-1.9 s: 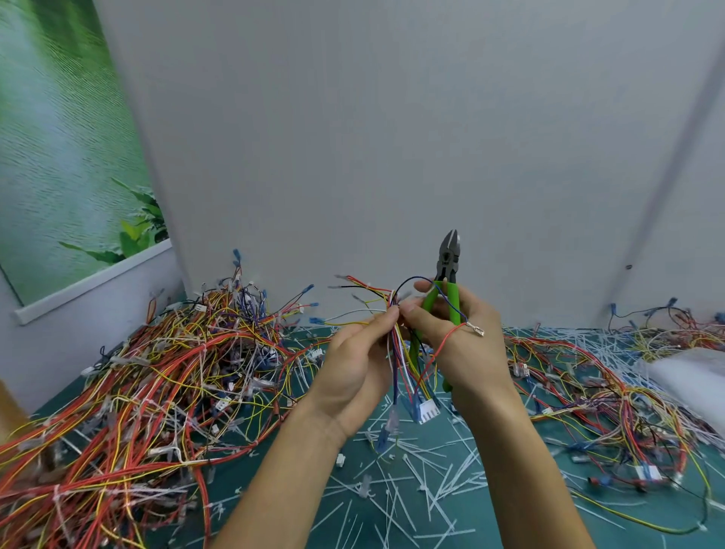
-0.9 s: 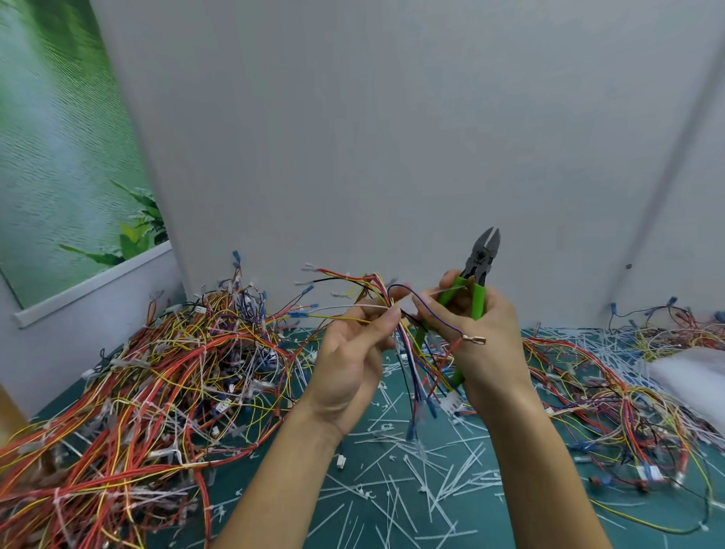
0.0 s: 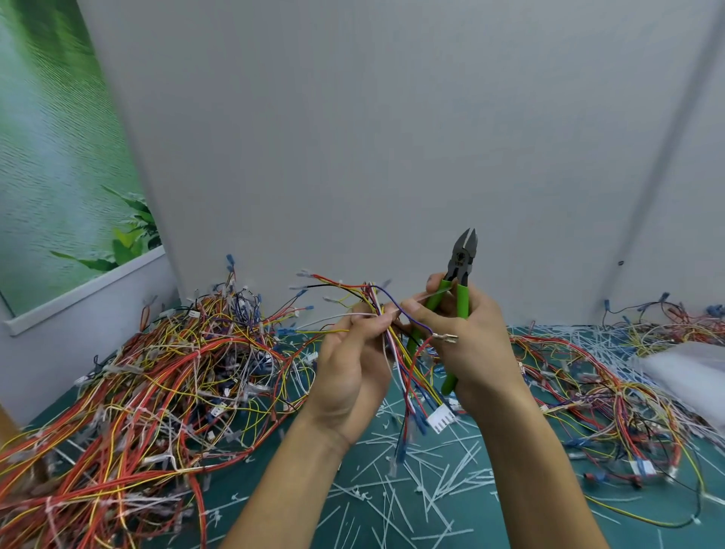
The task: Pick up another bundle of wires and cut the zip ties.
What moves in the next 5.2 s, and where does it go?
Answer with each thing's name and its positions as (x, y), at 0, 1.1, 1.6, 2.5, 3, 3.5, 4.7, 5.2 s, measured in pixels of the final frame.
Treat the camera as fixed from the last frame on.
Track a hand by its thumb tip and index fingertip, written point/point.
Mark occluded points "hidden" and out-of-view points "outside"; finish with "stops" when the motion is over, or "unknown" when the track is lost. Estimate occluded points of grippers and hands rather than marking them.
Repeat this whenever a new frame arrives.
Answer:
green-handled wire cutters: (455, 289) (465, 303) (420, 347) (420, 348) (422, 349) (420, 345) (423, 348) (428, 348)
small bundle of multicoloured wires: (387, 325) (364, 309) (364, 309) (365, 309) (372, 311) stops
left hand: (392, 316)/(407, 312) (375, 306)/(369, 298) (372, 303)/(362, 294) (375, 309)/(361, 299) (384, 315)/(371, 302) (383, 313)/(370, 299) (384, 317)/(373, 308) (384, 319)/(373, 308)
right hand: (405, 304)/(421, 289) (427, 308)/(435, 307) (401, 357)/(390, 360) (398, 358)/(390, 368) (396, 355)/(405, 374) (394, 347)/(402, 375) (396, 343)/(415, 373) (401, 345)/(420, 374)

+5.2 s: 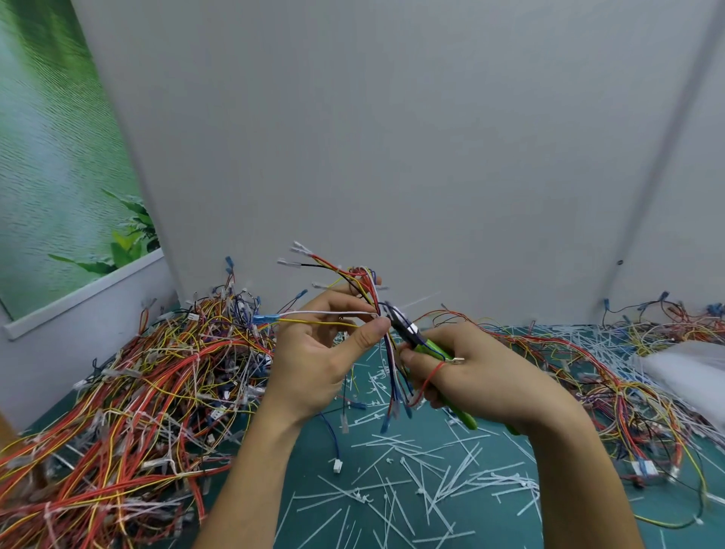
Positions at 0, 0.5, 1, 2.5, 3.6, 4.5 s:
green-handled wire cutters: (428, 350) (424, 348) (410, 343) (404, 347) stops
right hand: (401, 346)/(420, 376) (394, 349)/(413, 374) (384, 339)/(411, 374) (379, 346)/(396, 371) stops

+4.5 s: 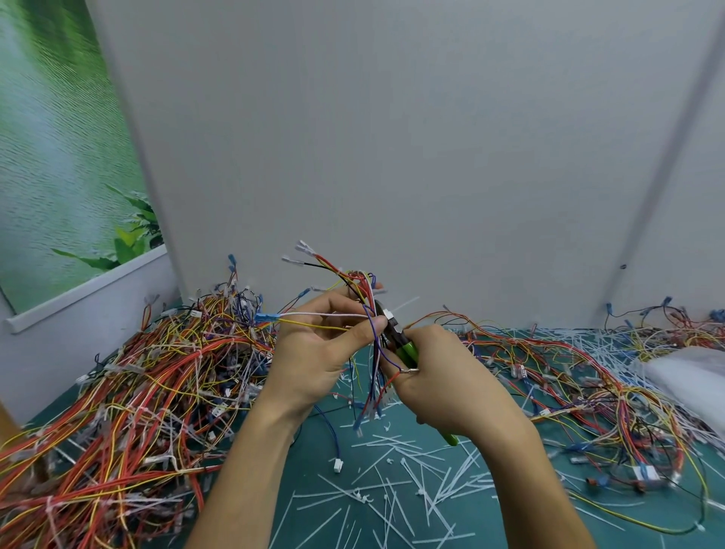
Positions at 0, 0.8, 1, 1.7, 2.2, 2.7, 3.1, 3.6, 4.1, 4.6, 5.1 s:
green-handled wire cutters: (406, 351) (400, 348) (401, 349) (400, 350) (403, 346) (400, 347) (422, 332) (421, 334) (403, 340) (436, 328) (408, 337)
small bundle of multicoloured wires: (367, 315) (355, 314) (355, 314) (357, 314) (357, 312) (360, 313) (346, 310) (349, 315) (350, 329) (324, 318) (315, 325)
left hand: (383, 322)/(372, 315) (370, 321)/(359, 315) (367, 322)/(361, 316) (368, 319)/(361, 314) (369, 319)/(360, 313) (371, 317)/(363, 310) (343, 298)/(343, 291) (344, 297)/(349, 297) (365, 301)/(369, 316) (328, 298)/(348, 290) (326, 295)/(327, 305)
right hand: (381, 351)/(397, 370) (379, 348)/(404, 376) (381, 351)/(407, 380) (377, 351)/(394, 377) (381, 344)/(399, 375) (378, 346)/(398, 377) (378, 334)/(395, 358) (379, 354)/(393, 363) (360, 354)/(376, 356) (386, 334)/(402, 333) (370, 342)/(377, 342)

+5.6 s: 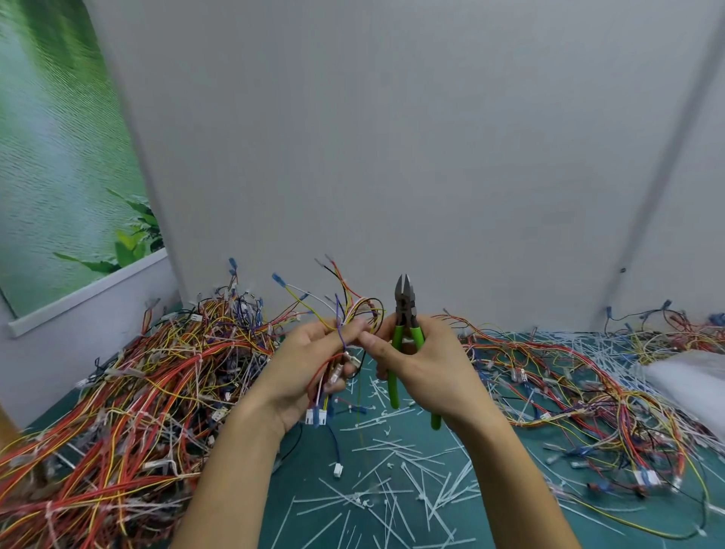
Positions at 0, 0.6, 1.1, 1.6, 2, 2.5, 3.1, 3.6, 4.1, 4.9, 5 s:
green-handled wire cutters: (408, 333) (408, 339) (410, 339) (415, 329) (417, 335) (465, 323) (420, 329) (415, 326) (412, 326) (458, 314) (464, 313)
small bundle of multicoloured wires: (338, 342) (342, 346) (347, 349) (357, 341) (345, 341) (323, 340) (345, 343) (348, 343) (352, 341) (344, 337) (342, 335)
left hand: (371, 325)/(370, 333) (383, 344)/(375, 349) (383, 338)/(384, 356) (384, 321)/(388, 333) (381, 331)/(383, 336) (355, 323)/(348, 334) (379, 328)/(379, 334) (367, 330)/(374, 336) (366, 321)/(381, 338) (369, 323)/(372, 325) (365, 320)/(367, 321)
right hand: (363, 333)/(378, 347) (369, 345)/(382, 356) (374, 342)/(381, 351) (375, 326)/(387, 343) (376, 331)/(388, 344) (432, 314)/(435, 327) (381, 317)/(376, 328) (379, 321)/(381, 332) (378, 326)/(382, 338) (430, 300)/(422, 319) (443, 294)/(437, 308)

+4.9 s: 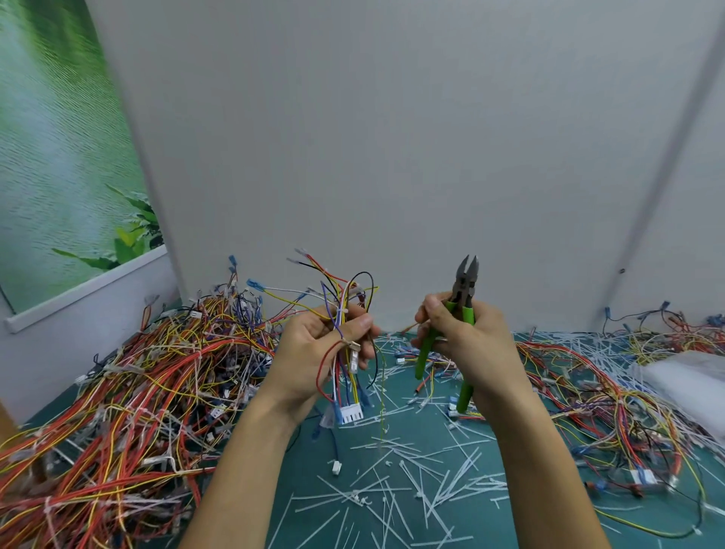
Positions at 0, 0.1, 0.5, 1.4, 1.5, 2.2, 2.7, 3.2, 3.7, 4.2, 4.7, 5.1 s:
green-handled wire cutters: (458, 312) (464, 312) (428, 322) (413, 332) (408, 336) (391, 334) (390, 341) (386, 341) (389, 349) (396, 352) (392, 349) (383, 341)
small bundle of multicoloured wires: (343, 335) (341, 333) (336, 324) (311, 310) (307, 309) (321, 316) (326, 322) (323, 324) (324, 314) (326, 315) (325, 315) (325, 321)
left hand: (368, 320)/(372, 323) (364, 318)/(366, 319) (356, 308)/(358, 306) (329, 290)/(328, 287) (324, 288)/(324, 284) (341, 293)/(347, 296) (351, 301)/(350, 304) (344, 300)/(347, 302) (341, 299)/(350, 282) (347, 305)/(351, 293) (349, 304)/(351, 303) (343, 302)/(348, 307)
right hand: (429, 299)/(421, 317) (443, 293)/(437, 307) (441, 296)/(421, 307) (418, 342)/(371, 336) (418, 350)/(366, 343) (393, 353)/(354, 332) (382, 333)/(346, 337) (374, 341)/(360, 353) (377, 352)/(363, 369) (381, 359)/(370, 375) (370, 354)/(363, 368) (366, 359)/(352, 352)

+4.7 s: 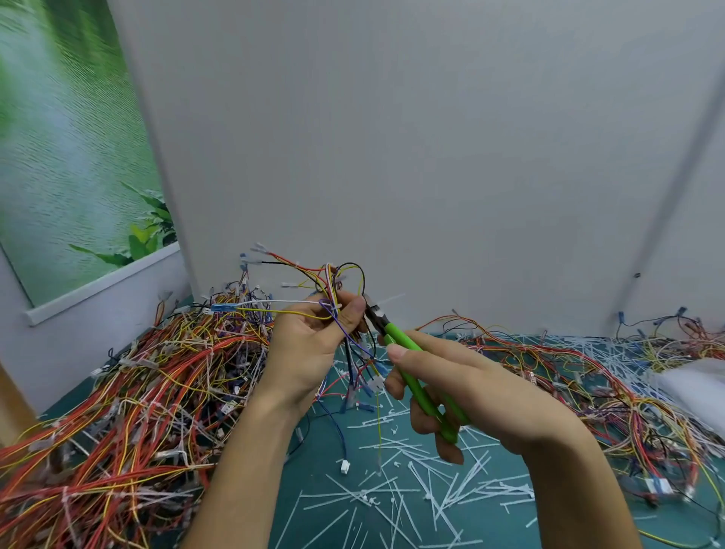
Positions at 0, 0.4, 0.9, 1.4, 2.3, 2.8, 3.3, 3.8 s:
green-handled wire cutters: (406, 350) (397, 341) (394, 336) (398, 341) stops
left hand: (361, 303)/(364, 303) (356, 301)/(360, 307) (356, 293)/(370, 307) (360, 288)/(370, 313) (358, 297)/(361, 297) (352, 295)/(363, 277) (361, 299)/(361, 295) (360, 299)/(361, 297)
right hand: (384, 354)/(375, 368) (380, 359)/(365, 352) (378, 354)/(378, 366) (385, 358)/(381, 370) (380, 356)/(375, 367) (381, 359)/(376, 371) (383, 358)/(380, 372) (384, 360)/(377, 364)

